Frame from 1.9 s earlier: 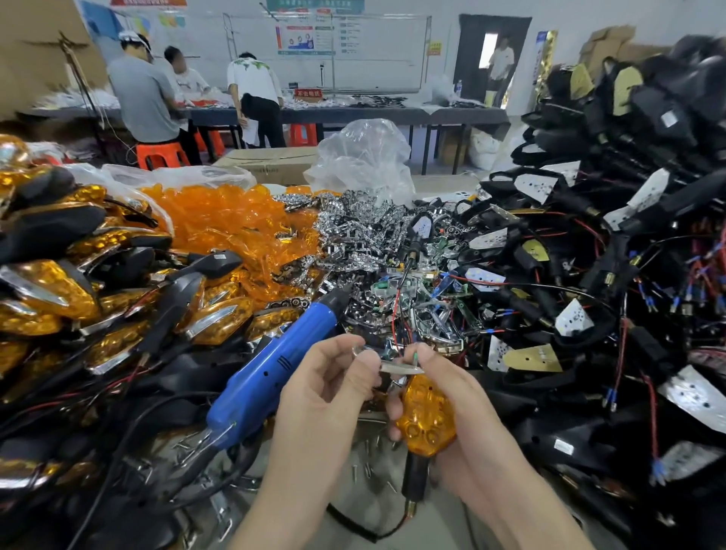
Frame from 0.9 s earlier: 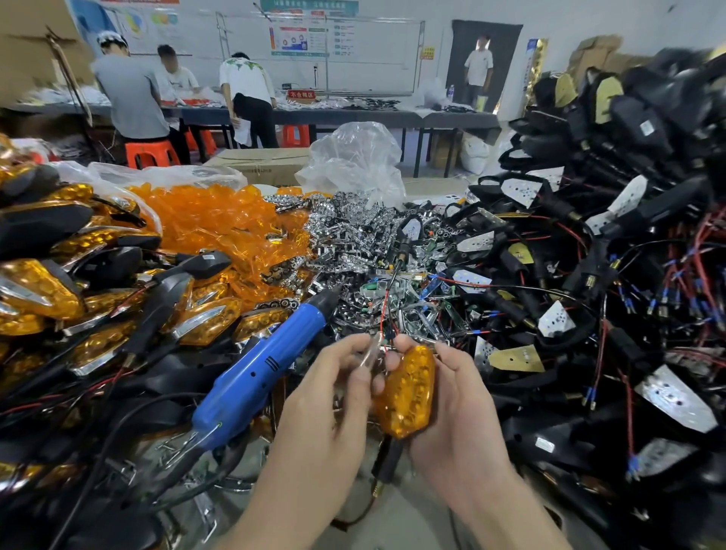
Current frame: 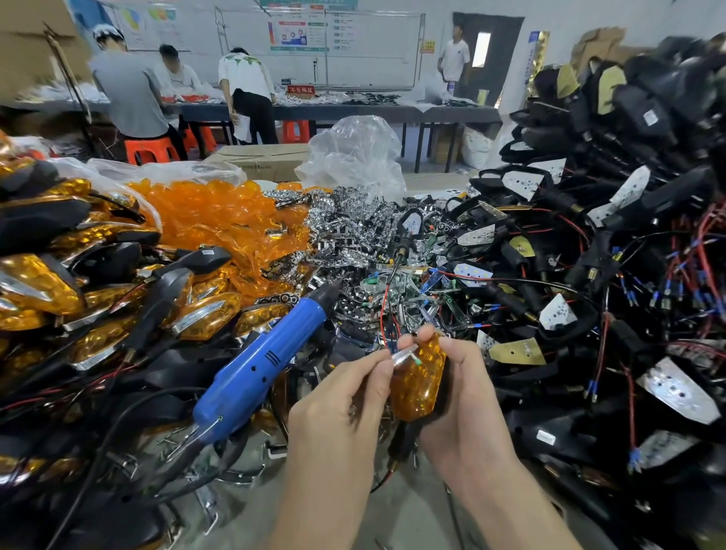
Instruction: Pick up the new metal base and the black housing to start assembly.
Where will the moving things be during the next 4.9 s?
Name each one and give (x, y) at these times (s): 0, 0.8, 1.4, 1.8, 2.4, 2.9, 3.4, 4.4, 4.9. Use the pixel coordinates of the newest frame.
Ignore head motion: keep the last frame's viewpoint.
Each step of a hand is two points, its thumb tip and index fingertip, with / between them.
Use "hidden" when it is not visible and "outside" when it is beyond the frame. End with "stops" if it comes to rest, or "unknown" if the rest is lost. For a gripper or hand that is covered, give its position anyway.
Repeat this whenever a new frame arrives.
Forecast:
black turn signal with amber lens: (417, 381) (427, 383) (434, 389) (437, 389) (408, 375) (423, 384) (440, 366) (480, 373) (460, 372)
chrome trim piece: (404, 356) (409, 388) (418, 393) (420, 390) (397, 367) hidden hidden hidden hidden
left hand: (390, 368)/(397, 350) (404, 385)/(414, 380) (406, 407)/(418, 401) (411, 412)/(420, 403) (440, 410)/(419, 372) (452, 420)/(438, 366) (446, 406)/(463, 388) (419, 427)/(412, 398) (400, 429)/(412, 417)
right hand: (433, 339)/(415, 340) (426, 325)/(414, 338) (426, 329)/(417, 341) (430, 332)/(425, 348) (424, 323)/(410, 320) (439, 321)/(418, 344) (419, 339)/(420, 326) (492, 309)/(449, 328) (464, 319)/(428, 330)

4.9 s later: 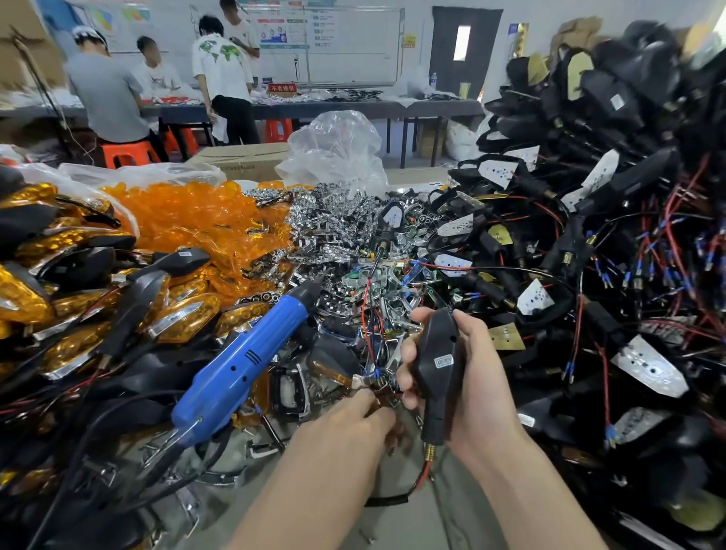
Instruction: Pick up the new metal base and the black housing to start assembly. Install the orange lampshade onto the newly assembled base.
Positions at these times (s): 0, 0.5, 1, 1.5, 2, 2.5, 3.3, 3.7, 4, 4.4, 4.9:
black turn signal with amber lens: (439, 361) (428, 365) (428, 365) (409, 379) (397, 382) (393, 385) (400, 379) (413, 375) (423, 372) (423, 372) (414, 368)
small silver screw: hidden hidden hidden (373, 361) (377, 358) hidden hidden (407, 354) (425, 349) (425, 349) (411, 347)
left hand: (384, 421)/(395, 408) (398, 452)/(392, 463) (398, 401)/(401, 395) (362, 361)/(380, 352) (370, 368)/(381, 352) (370, 367)/(379, 360) (378, 367)/(380, 356) (372, 366)/(379, 356) (374, 365)/(381, 355) (372, 365)/(382, 358) (317, 352)/(332, 353)
right hand: (442, 308)/(406, 320) (429, 313)/(393, 329) (429, 311)/(393, 327) (393, 322)/(381, 330) (387, 333)/(373, 344) (383, 331)/(373, 345) (381, 327)/(379, 347) (410, 318)/(386, 333) (417, 314)/(396, 329) (424, 313)/(398, 327) (417, 311)/(388, 326)

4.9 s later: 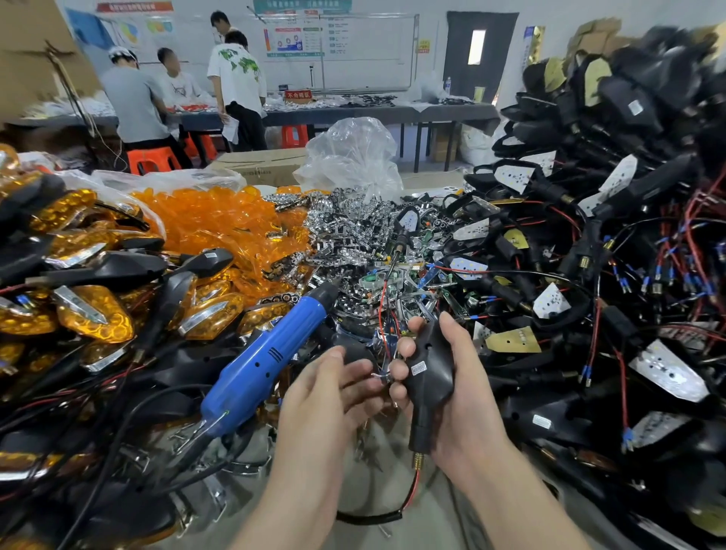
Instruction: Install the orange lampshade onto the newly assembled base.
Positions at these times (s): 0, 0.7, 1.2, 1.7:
black turn signal with amber lens: (431, 367) (428, 369) (413, 372) (409, 364)
blue electric screwdriver: (265, 359) (249, 356) (237, 312) (220, 256)
left hand: (337, 350)/(351, 352) (251, 320)/(264, 340) unknown
right hand: (434, 312)/(406, 326) (430, 316)/(407, 328) (408, 320)/(386, 332) (411, 319)/(389, 322)

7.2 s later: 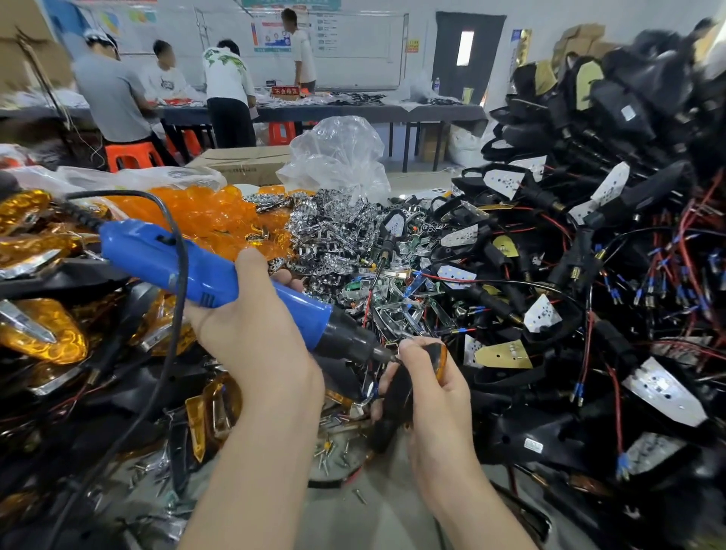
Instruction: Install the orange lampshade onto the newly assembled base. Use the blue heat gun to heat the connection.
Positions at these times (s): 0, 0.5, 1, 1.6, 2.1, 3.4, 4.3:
black turn signal with amber lens: (411, 383) (421, 380) (443, 374) (244, 176) outside hidden hidden
blue electric screwdriver: hidden hidden (237, 306) (289, 313) stops
black housing with white LED board: (456, 277) (456, 277) (456, 277) (456, 277) (456, 277) (461, 275) (468, 141)
right hand: (399, 344)/(399, 357) (393, 352)/(398, 360) (438, 333)/(435, 346) (223, 86)/(211, 134) outside (492, 277)/(485, 269) (471, 155)/(486, 169)

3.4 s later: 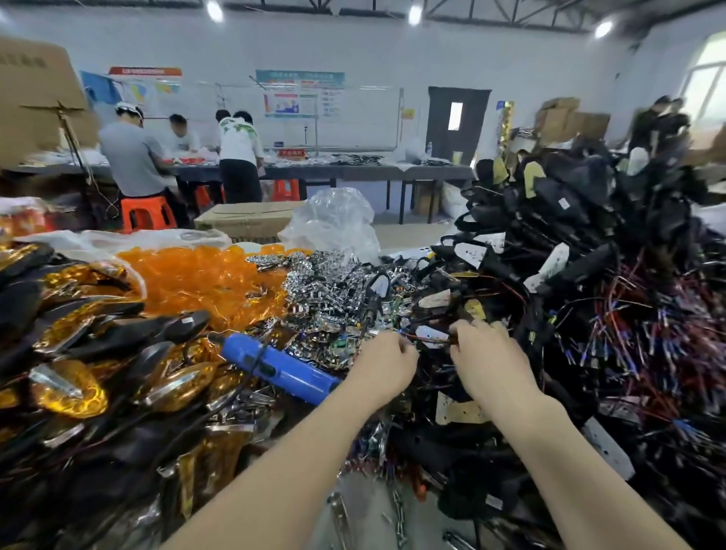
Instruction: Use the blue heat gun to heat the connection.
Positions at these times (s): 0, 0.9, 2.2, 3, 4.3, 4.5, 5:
black housing with white LED board: (433, 337) (429, 232) (396, 412) (399, 418) (368, 435) (356, 437) (360, 437)
left hand: (407, 344)/(413, 361) (428, 231)/(416, 199) (338, 466)/(330, 440) (305, 481)/(305, 446) (292, 493)/(317, 469) (300, 480)/(325, 455) (312, 483)/(330, 433)
right hand: (461, 338)/(456, 330) (432, 242)/(446, 252) (400, 386)/(384, 400) (412, 390)/(391, 398) (378, 405)/(362, 418) (365, 413)/(347, 410) (375, 407)/(361, 402)

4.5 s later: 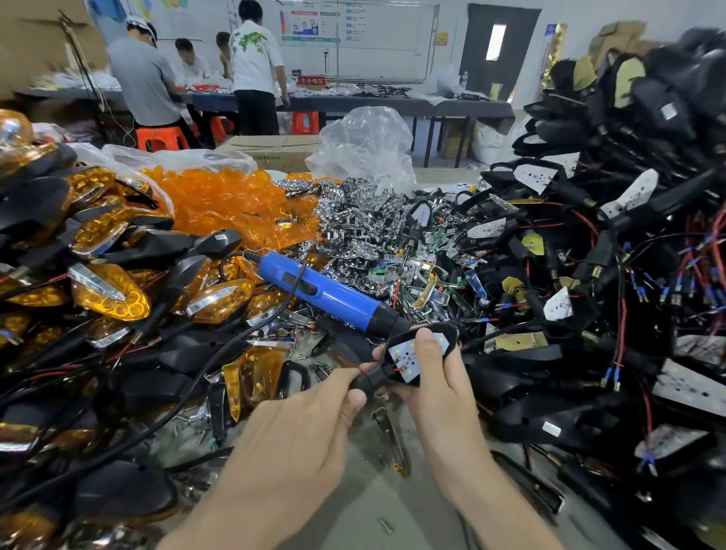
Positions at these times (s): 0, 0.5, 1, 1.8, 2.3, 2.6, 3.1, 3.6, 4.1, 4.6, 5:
black housing with white LED board: (412, 355) (418, 355) (455, 339) (434, 346) (433, 346) (431, 346) (431, 346) (432, 346) (431, 349) (436, 348) (438, 348)
left hand: (358, 390)/(375, 372) (372, 393)/(380, 351) (347, 389)/(350, 401) (347, 405)/(361, 403) (354, 410)/(373, 395) (352, 409)/(367, 401) (349, 408)/(353, 416) (353, 404)/(359, 412) (356, 414)/(371, 396) (355, 415)/(359, 428) (354, 412)/(358, 428)
right hand: (419, 333)/(393, 332) (432, 327)/(411, 324) (469, 314)/(454, 313) (448, 317)/(421, 318) (448, 314)/(422, 315) (444, 313)/(422, 312) (443, 319)/(417, 317) (451, 320)/(412, 317) (450, 322)/(410, 325) (458, 318)/(417, 322) (461, 317)/(418, 321)

